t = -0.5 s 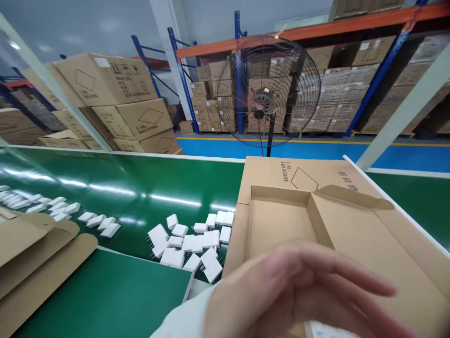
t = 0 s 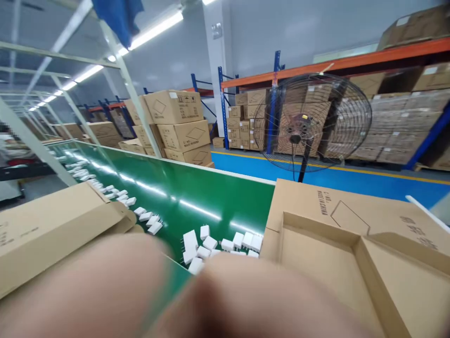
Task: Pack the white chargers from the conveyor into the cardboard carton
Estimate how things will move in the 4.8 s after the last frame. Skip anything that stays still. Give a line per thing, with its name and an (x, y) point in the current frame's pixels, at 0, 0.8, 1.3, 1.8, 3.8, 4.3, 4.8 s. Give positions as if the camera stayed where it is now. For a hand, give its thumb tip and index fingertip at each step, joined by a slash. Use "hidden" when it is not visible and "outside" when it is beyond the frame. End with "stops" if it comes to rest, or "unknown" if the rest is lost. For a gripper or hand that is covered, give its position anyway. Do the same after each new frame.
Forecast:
white charger: hidden (235, 240) (239, 233) (237, 230) hidden hidden hidden

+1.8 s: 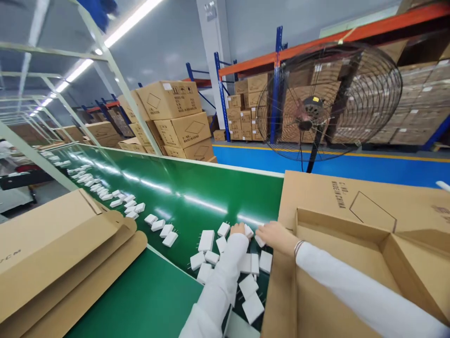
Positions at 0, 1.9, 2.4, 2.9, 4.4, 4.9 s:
white charger: hidden (252, 241) (252, 241) (257, 239) outside hidden
white charger: hidden (269, 248) (269, 248) (269, 248) outside hidden
left hand: (247, 240)/(245, 230) outside (212, 189)/(211, 182) (252, 235)/(252, 228) outside outside

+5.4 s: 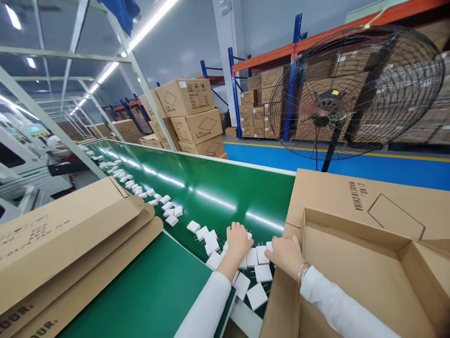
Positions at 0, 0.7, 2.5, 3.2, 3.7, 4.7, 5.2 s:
bunch of white USB chargers: (262, 253) (268, 253) outside outside hidden hidden hidden
pair of white chargers: hidden hidden (280, 254) (280, 254) (275, 257) (273, 263) (352, 301)
white charger: hidden hidden hidden hidden hidden (255, 243) (271, 259)
left hand: (249, 238)/(244, 232) (257, 255)/(256, 248) outside outside (245, 247)/(255, 243) (252, 251)/(255, 236) (267, 267)/(271, 255)
right hand: (265, 247)/(273, 247) (274, 253)/(265, 251) unknown

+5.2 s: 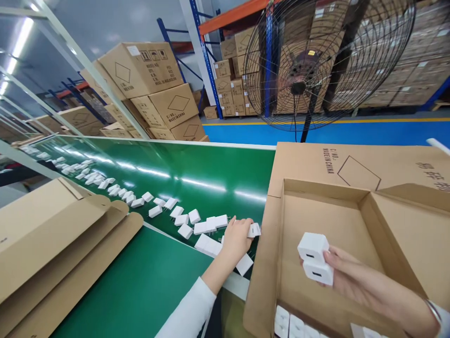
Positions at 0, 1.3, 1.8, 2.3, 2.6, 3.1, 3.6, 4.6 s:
pair of white chargers: (316, 258) (354, 329) hidden hidden hidden hidden hidden hidden
white charger: hidden (239, 245) (233, 226) (227, 209) (256, 253) (281, 284) (282, 301) hidden
white charger: hidden (252, 232) (252, 232) (246, 226) (282, 242) (307, 274) (297, 306) hidden
left hand: (250, 238)/(254, 227) outside/(331, 327) (241, 229)/(249, 223) (226, 204)/(219, 197) (247, 239)/(257, 238) (285, 298)/(271, 253) (277, 297)/(285, 282) (237, 221)/(231, 218)
right hand: (318, 252)/(306, 251) outside/(334, 319) (285, 248)/(284, 251) (242, 215)/(244, 217) (276, 228)/(269, 236) (307, 273)/(306, 251) (302, 308)/(287, 276) (256, 223)/(249, 222)

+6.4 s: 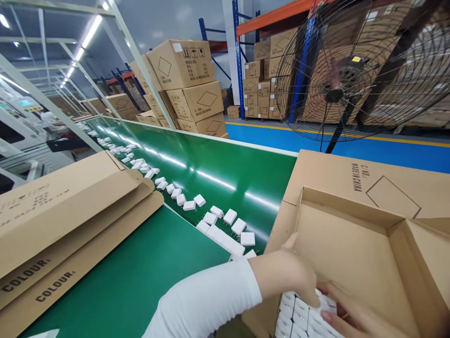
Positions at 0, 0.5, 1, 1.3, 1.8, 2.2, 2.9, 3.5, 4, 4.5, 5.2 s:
pair of white chargers: (239, 226) (234, 218) (241, 215) (245, 213) (234, 224) (234, 227) (254, 279) (314, 285) (380, 331) hidden hidden
pair of white chargers: hidden (253, 242) (259, 231) (256, 235) (253, 242) (250, 248) (286, 282) hidden hidden hidden hidden
white charger: hidden hidden hidden hidden hidden hidden (251, 233) (251, 233) (251, 233) (251, 233) (239, 231)
left hand: (312, 296)/(305, 292) (244, 230)/(241, 223) (246, 219)/(238, 215) (247, 219)/(242, 214) (242, 234)/(239, 220) (242, 236)/(237, 220) (257, 295)/(262, 264) (324, 317)/(323, 263) outside/(358, 331) (257, 236)/(267, 238) (225, 238)/(233, 228)
right hand: (322, 309)/(309, 290) (260, 245)/(258, 242) (263, 241)/(254, 230) (264, 261)/(247, 252) (258, 280)/(244, 256) (256, 254)/(247, 243) (276, 285)/(271, 260) unknown

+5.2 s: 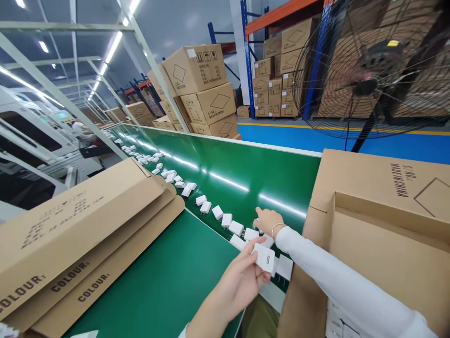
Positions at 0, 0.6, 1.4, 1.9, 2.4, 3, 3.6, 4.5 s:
white charger: (264, 258) (344, 310) hidden hidden hidden hidden hidden hidden
white charger: (267, 240) (394, 320) hidden hidden hidden hidden hidden hidden
pair of white chargers: hidden hidden (297, 250) (297, 250) (280, 241) (275, 245) (283, 226) (380, 299)
left hand: (259, 251)/(264, 239) (339, 293)/(345, 285) outside (282, 256)/(292, 256) (254, 236)/(261, 234) (261, 241)/(262, 238) (278, 246)/(275, 240) (271, 242)/(275, 233)
right hand: (253, 215)/(255, 217) (394, 290)/(362, 279) unknown

